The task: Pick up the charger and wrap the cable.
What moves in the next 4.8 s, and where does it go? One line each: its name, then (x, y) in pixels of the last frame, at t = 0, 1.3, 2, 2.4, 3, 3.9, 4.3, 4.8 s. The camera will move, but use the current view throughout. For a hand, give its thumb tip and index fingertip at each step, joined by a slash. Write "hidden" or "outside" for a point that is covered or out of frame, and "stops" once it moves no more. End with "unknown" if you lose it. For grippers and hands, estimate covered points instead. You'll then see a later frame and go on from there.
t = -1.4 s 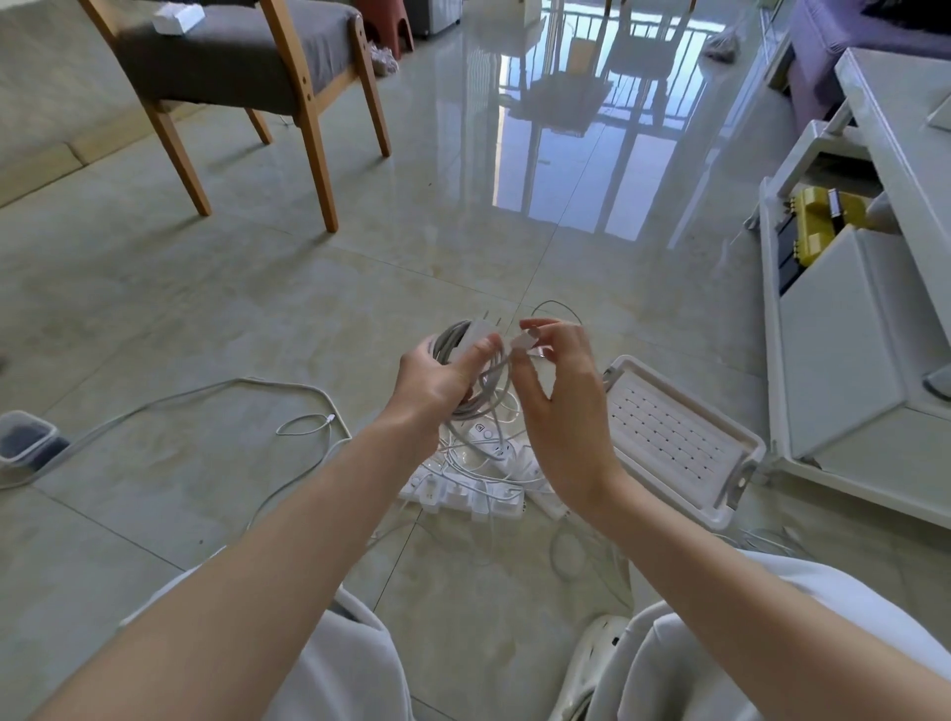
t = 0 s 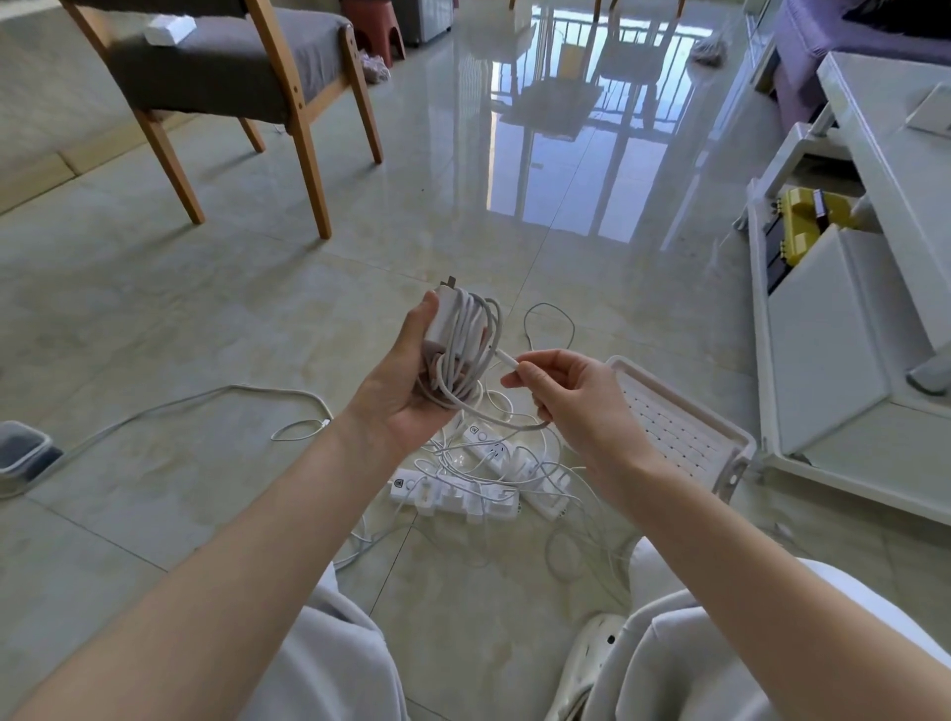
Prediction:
white charger with coiled cable: (458, 339) (492, 364) (488, 373) (478, 360) (466, 360) (477, 351) (482, 354) (485, 364)
left hand: (443, 294)/(483, 328) (491, 321)/(522, 355) (486, 327)/(514, 359) (471, 313)/(500, 342) (467, 314)/(494, 341) (505, 358)/(515, 355) (519, 375)/(488, 346) (515, 341)/(501, 368)
right hand: (521, 365)/(510, 360) (507, 384)/(531, 366) (498, 401)/(516, 373) (506, 380)/(505, 384) (491, 372)/(492, 367) (499, 366)/(496, 364) (506, 346)/(505, 337) (524, 345)/(525, 351)

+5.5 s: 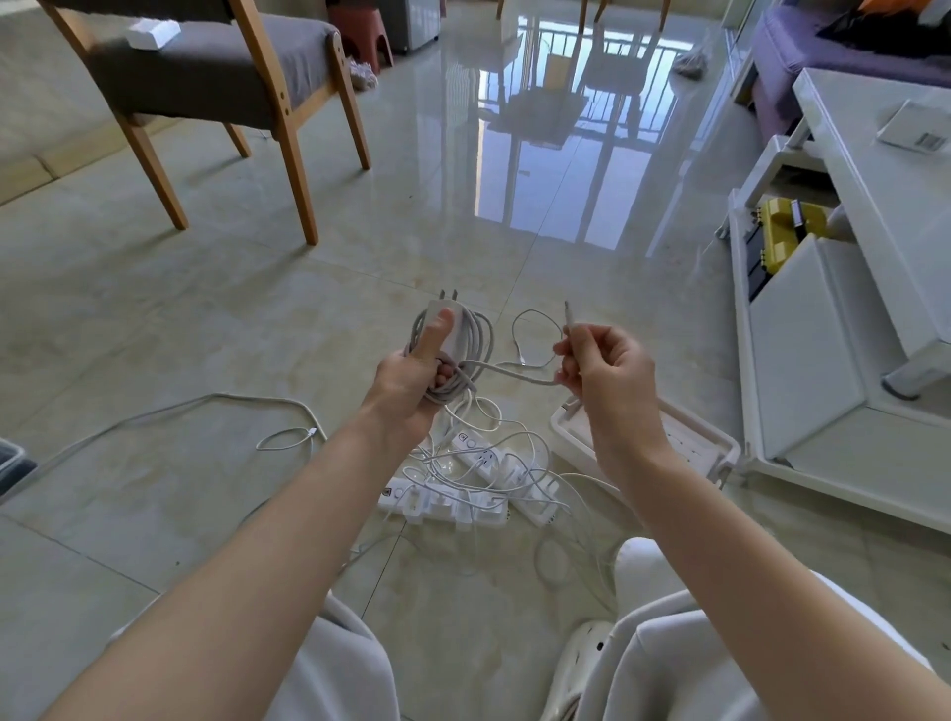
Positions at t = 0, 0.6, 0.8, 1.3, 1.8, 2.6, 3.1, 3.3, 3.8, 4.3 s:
white charger with coiled cable: (450, 343) (488, 351) (485, 345) (482, 352) (474, 354) (487, 368) (475, 377) (485, 379) (584, 382) (687, 388)
left hand: (452, 309)/(458, 335) (482, 318)/(516, 335) (475, 311)/(510, 326) (480, 319)/(515, 337) (476, 324)/(497, 348) (483, 330)/(515, 364) (484, 339)/(484, 363) (503, 346)/(478, 369) (604, 352)/(601, 395) (690, 415)/(666, 353)
right hand: (572, 328)/(560, 335) (522, 362)/(513, 365) (521, 352)/(515, 350) (489, 395)/(494, 351) (468, 384)/(483, 361) (512, 365)/(519, 356) (522, 359)/(526, 370) (492, 397)/(517, 372) (617, 349)/(617, 354) (748, 359)/(712, 371)

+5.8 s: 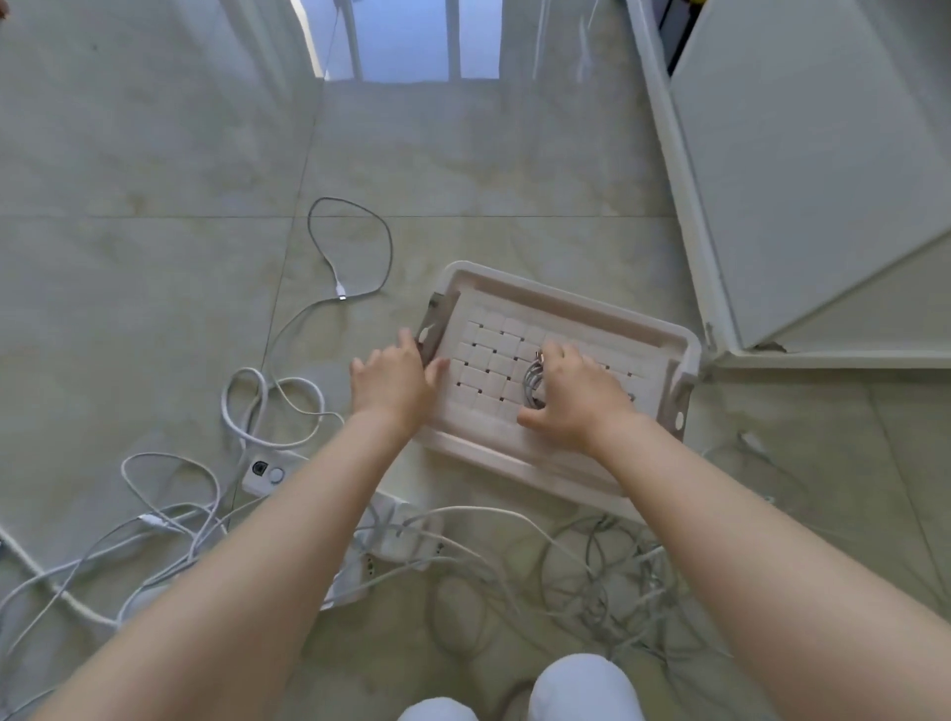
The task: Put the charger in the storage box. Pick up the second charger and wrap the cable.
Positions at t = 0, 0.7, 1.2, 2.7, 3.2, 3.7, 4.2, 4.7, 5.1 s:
white charger with coiled cable: (538, 382) (547, 407) (578, 431) (577, 372) (587, 262) (524, 405) (478, 397) (488, 404) (488, 404)
perforated beige box lid: (551, 384) (553, 402) (543, 399) (548, 383) (423, 262) (401, 284) stops
left hand: (438, 348)/(408, 342) (419, 374)/(400, 333) (525, 433)/(531, 373) (487, 484)/(500, 469) (431, 342)/(416, 335) (409, 365)/(416, 320) (420, 411)/(428, 359) (365, 501)/(371, 440) (365, 560)/(379, 473)
right hand: (518, 408)/(543, 363) (530, 429)/(551, 389) (556, 412)/(601, 336) (578, 410)/(584, 335) (567, 306)/(601, 220) (508, 435)/(540, 392) (459, 416)/(493, 389) (389, 480)/(385, 458) (384, 553)/(404, 515)

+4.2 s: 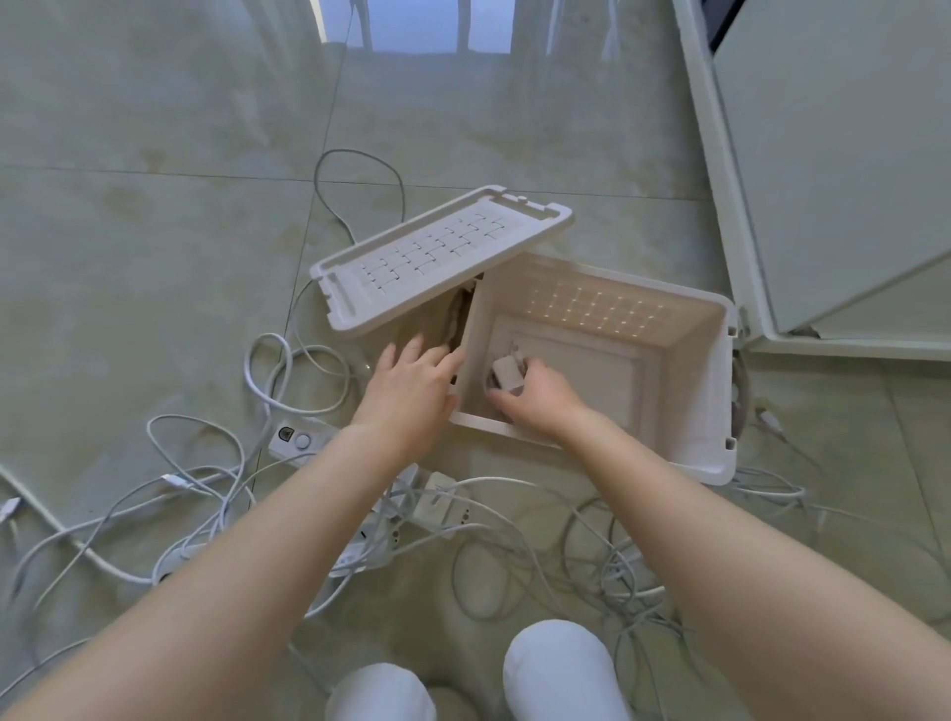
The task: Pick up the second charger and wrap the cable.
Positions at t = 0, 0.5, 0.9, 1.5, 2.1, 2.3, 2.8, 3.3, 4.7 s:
large white charger with long cable: (441, 504) (441, 504) (431, 505) (475, 477) (489, 489) (489, 488) (492, 490) (508, 486) hidden
short white power strip: (366, 474) (366, 474) (350, 481) (384, 469) (395, 474) (395, 477) (407, 485) (420, 491) hidden
left hand: (456, 382)/(463, 331) (403, 467)/(408, 408) (403, 524)/(414, 441) (442, 504)/(468, 433) (444, 486)/(473, 438) (438, 473)/(475, 432) (435, 479)/(480, 442) (456, 506)/(484, 454) unknown
right hand: (490, 390)/(521, 365) (427, 448)/(420, 427) (417, 520)/(435, 484) (468, 478)/(472, 439) (478, 499)/(481, 455) (483, 497)/(482, 452) (495, 512)/(486, 461) (502, 506)/(493, 442) unknown

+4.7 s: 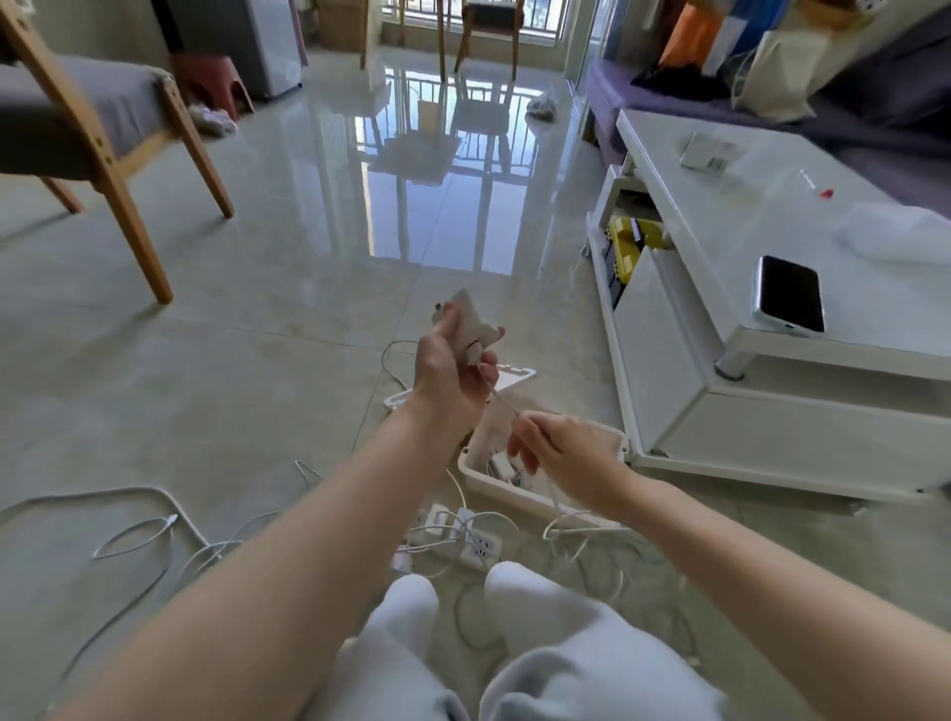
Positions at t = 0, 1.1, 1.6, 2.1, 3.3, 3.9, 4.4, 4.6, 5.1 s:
large white charger with long cable: (468, 329) (386, 424) (373, 378) (369, 381) (341, 369) (401, 478) (351, 456) (358, 413) (362, 375)
left hand: (457, 306)/(483, 318) (397, 424)/(365, 417) (391, 375)/(353, 377) (376, 347)/(362, 374) (322, 353)/(360, 391) (408, 451)/(412, 477) (372, 459)/(342, 451) (369, 415)/(341, 405) (340, 346)/(371, 367)
right hand: (513, 415)/(511, 455) (434, 416)/(448, 437) (426, 484)/(405, 505) (376, 559)/(392, 525) (414, 565)/(431, 568) (401, 512)/(420, 525) (404, 461)/(416, 472) (371, 479)/(377, 508) (351, 509)/(336, 550)

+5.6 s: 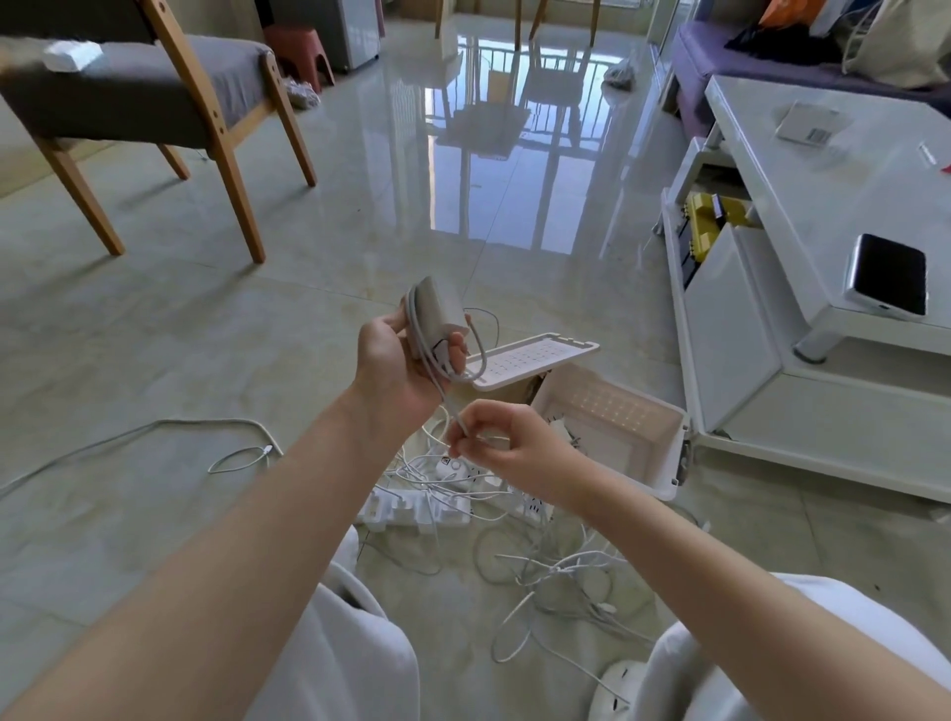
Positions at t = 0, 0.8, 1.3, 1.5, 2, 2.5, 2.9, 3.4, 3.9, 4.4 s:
large white charger with long cable: (437, 315) (403, 331) (420, 341) (433, 353) (438, 365) (453, 392) (461, 398) (491, 414) (495, 425) (487, 424)
left hand: (420, 301)/(463, 308) (393, 328)/(424, 321) (421, 327)/(438, 340) (433, 328)/(453, 362) (477, 406)/(444, 358) (471, 436)/(463, 382) (488, 439)/(477, 383) (505, 458)/(502, 387) (492, 454)/(506, 389) (496, 462)/(503, 388)
right hand: (454, 445)/(450, 450) (451, 450)/(457, 470) (479, 445)/(460, 445) (477, 453)/(465, 455) (483, 467)/(479, 458) (496, 421)/(480, 415) (500, 414)/(494, 409) (486, 448)/(480, 425) (496, 454)/(492, 425) (491, 465)/(498, 452)

